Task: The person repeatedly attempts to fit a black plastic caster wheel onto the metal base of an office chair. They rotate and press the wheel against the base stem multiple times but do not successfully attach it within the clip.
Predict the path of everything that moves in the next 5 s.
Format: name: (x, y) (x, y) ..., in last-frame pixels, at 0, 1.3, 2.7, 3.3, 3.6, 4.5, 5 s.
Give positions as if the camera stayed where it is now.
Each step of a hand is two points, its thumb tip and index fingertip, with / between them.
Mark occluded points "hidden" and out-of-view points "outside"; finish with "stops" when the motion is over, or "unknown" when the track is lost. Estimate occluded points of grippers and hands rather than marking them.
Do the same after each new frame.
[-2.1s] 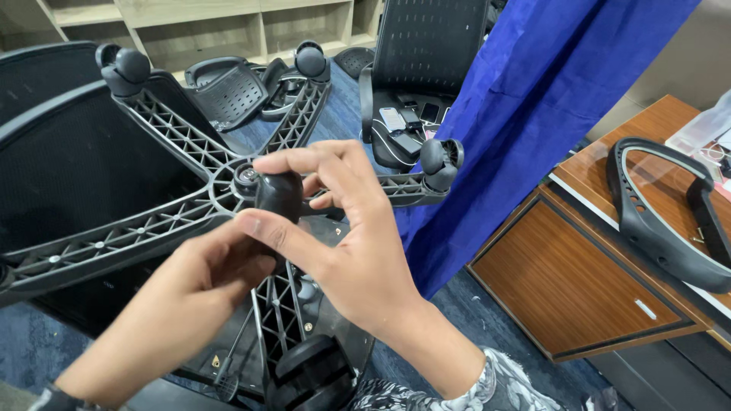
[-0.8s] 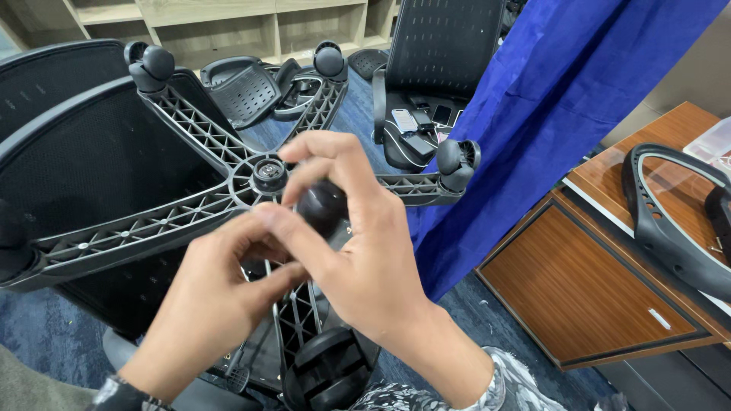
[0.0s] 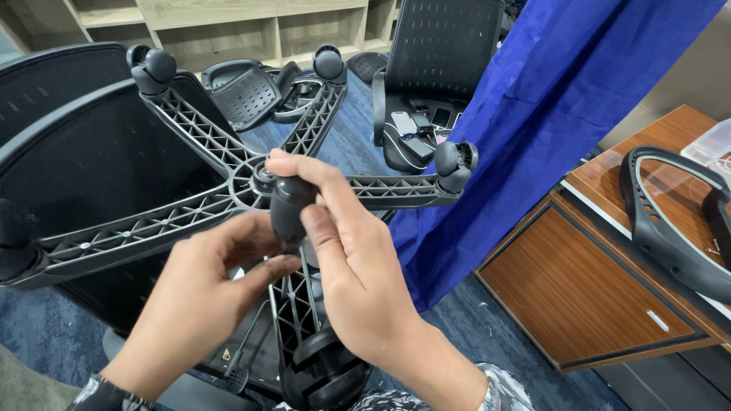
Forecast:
black-handled screwdriver: (291, 217) (272, 216) (294, 227) (306, 212) (293, 225) (301, 211) (307, 222)
left hand: (293, 265)/(289, 246) (286, 262)/(293, 212) (307, 263)/(301, 209) (299, 262)/(294, 238) (314, 258)/(288, 241) (304, 259)/(293, 226) (306, 275)/(322, 238)
right hand: (306, 211)/(283, 167) (286, 212)/(263, 167) (306, 208)/(273, 189) (284, 217)/(285, 184) (300, 200)/(299, 184) (294, 217)/(282, 189) (272, 222)/(267, 191)

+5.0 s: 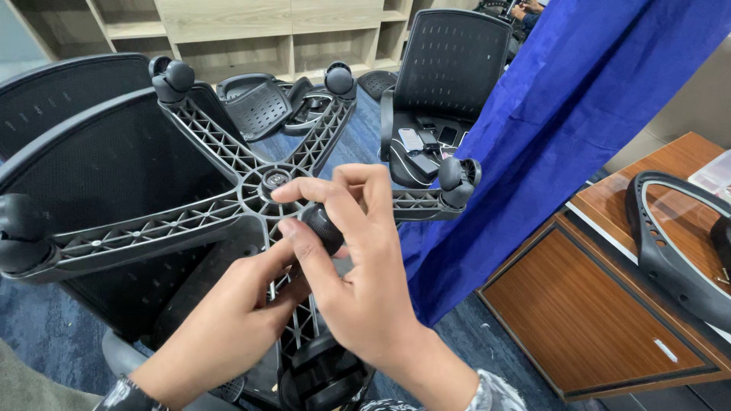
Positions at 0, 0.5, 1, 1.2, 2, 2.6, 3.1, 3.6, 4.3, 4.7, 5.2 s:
black-handled screwdriver: (320, 231) (306, 235) (295, 226) (291, 225) (298, 217) (305, 213) (288, 220) (285, 217) (282, 226) (272, 222) (293, 226)
left hand: (317, 282)/(332, 247) (300, 278)/(300, 258) (297, 285)/(309, 248) (290, 282)/(305, 251) (290, 267)/(296, 238) (299, 272)/(306, 235) (297, 277)/(290, 241) (293, 273)/(293, 245) (294, 271)/(301, 232) (290, 270)/(283, 245) (290, 267)/(290, 219)
right hand: (289, 229)/(285, 199) (282, 250)/(290, 200) (283, 245)/(307, 179) (294, 240)/(298, 171) (305, 219)/(306, 159) (303, 220)/(304, 164) (266, 240)/(289, 195) (294, 223)/(284, 181) (293, 219)/(274, 182) (270, 241)/(267, 198) (310, 216)/(289, 177)

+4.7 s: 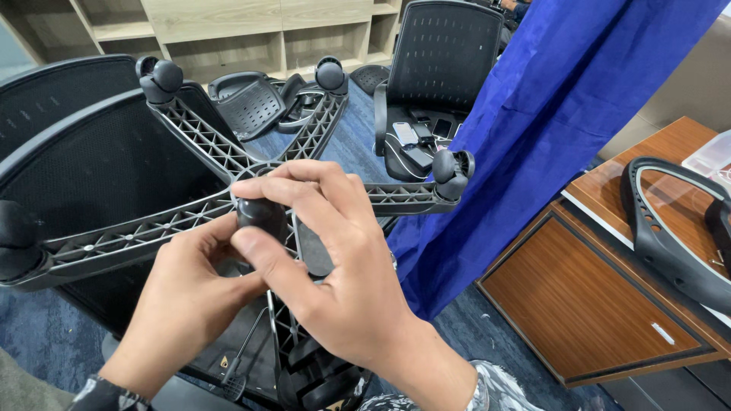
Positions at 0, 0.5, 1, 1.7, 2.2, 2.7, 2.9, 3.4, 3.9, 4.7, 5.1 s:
black-handled screwdriver: (259, 221) (281, 226) (280, 229) (279, 225) (266, 228) (292, 219) (285, 220) (314, 198) (334, 202) (309, 217) (294, 215)
five-legged chair base with casters: (256, 179) (256, 179) (256, 179) (256, 179) (256, 179) (256, 179) (256, 179) (256, 179) (251, 204) (233, 213) (239, 206)
left hand: (282, 269)/(275, 244) (281, 267)/(280, 217) (289, 272)/(262, 260) (287, 259)/(273, 253) (289, 273)/(289, 246) (280, 272)/(285, 254) (282, 271)/(272, 260) (294, 311)/(284, 258) (295, 344)/(259, 299) (293, 349)/(275, 297) (280, 352)/(269, 298)
right hand: (253, 242)/(249, 197) (295, 214)/(271, 176) (288, 254)/(268, 199) (284, 224)/(254, 178) (265, 246)/(242, 189) (287, 229)/(279, 160) (265, 251)/(279, 159) (290, 218)/(318, 136) (314, 207)/(348, 131) (301, 229)/(315, 142) (292, 224)/(297, 164)

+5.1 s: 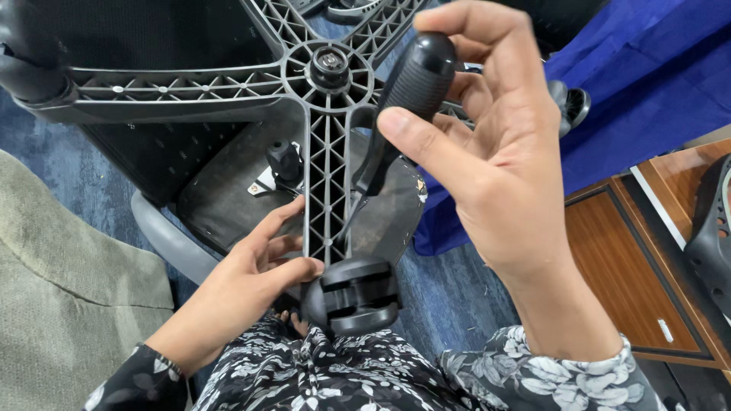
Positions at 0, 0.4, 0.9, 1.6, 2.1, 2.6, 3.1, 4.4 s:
black-handled screwdriver: (397, 112) (366, 128) (508, 48) (492, 68) (443, 89) (407, 72) (375, 86) (351, 85)
five-legged chair base with casters: (328, 75) (331, 71) (319, 71) (318, 70) (323, 67) (334, 59) (356, 56) (356, 56)
left hand: (309, 264)/(305, 203) (252, 249)/(268, 194) (129, 189)/(158, 184) (370, 206)/(366, 216) (374, 210)/(378, 202) (324, 213)/(336, 197) (301, 177)/(298, 138) (317, 143)/(363, 94)
right hand: (389, 124)/(430, 32) (376, 138)/(416, 34) (533, 71)/outside (494, 57)/outside (449, 95)/outside (416, 80)/outside (381, 89)/outside (364, 45)/outside

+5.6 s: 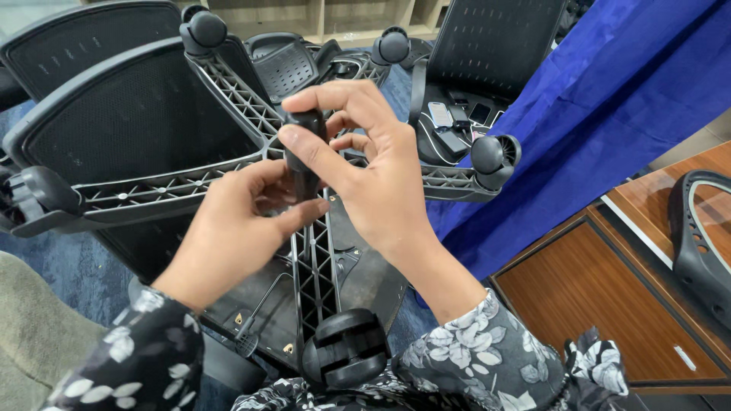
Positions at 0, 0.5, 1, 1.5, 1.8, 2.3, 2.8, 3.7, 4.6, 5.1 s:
black-handled screwdriver: (304, 163) (294, 162) (287, 174) (319, 160) (331, 163) (300, 156) (304, 159) (312, 161) (315, 157) (276, 149)
left hand: (322, 210)/(314, 196) (302, 209)/(314, 183) (315, 229)/(281, 210) (314, 210)/(313, 189) (337, 216)/(339, 162) (322, 204)/(313, 164) (316, 207)/(299, 185) (316, 202)/(330, 163) (304, 204)/(307, 178) (298, 198)/(300, 175)
right hand: (291, 137)/(292, 110) (307, 140)/(290, 117) (266, 153)/(287, 110) (291, 155)/(294, 132) (315, 128)/(312, 106) (275, 148)/(307, 118) (286, 131)/(294, 100) (329, 130)/(306, 105) (323, 150)/(317, 92) (272, 145)/(261, 97)

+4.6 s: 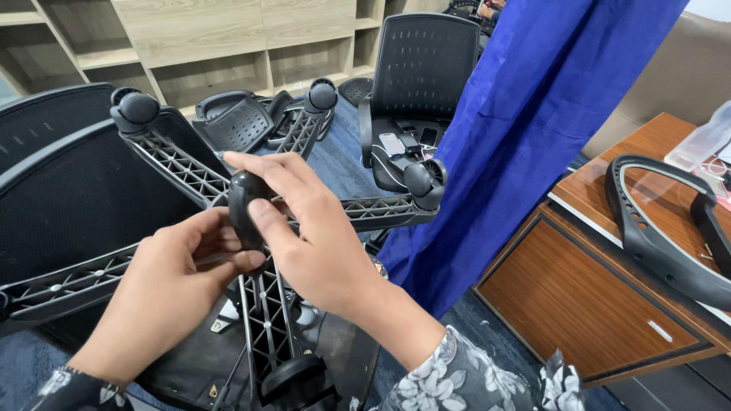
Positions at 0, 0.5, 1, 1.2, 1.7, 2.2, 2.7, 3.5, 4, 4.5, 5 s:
black-handled screwdriver: (248, 215) (208, 214) (203, 215) (207, 212) (228, 214) (231, 205) (215, 213) (225, 204) (224, 213) (227, 215) (239, 211)
left hand: (250, 259)/(251, 233) (241, 255)/(243, 232) (236, 263)/(225, 246) (238, 271)/(242, 222) (257, 263)/(239, 248) (249, 249)/(245, 230) (234, 255)/(252, 228) (240, 244)/(229, 231) (250, 252)/(212, 169) (234, 233)/(231, 200) (252, 236)/(228, 194)
right hand: (245, 210)/(231, 160) (196, 215)/(179, 174) (172, 234)/(171, 187) (190, 205)/(179, 168) (189, 215)/(182, 182) (192, 221)/(197, 164) (202, 204)/(192, 168) (202, 216)/(200, 179) (225, 195)/(205, 162) (221, 189)/(208, 160) (237, 187)/(239, 151)

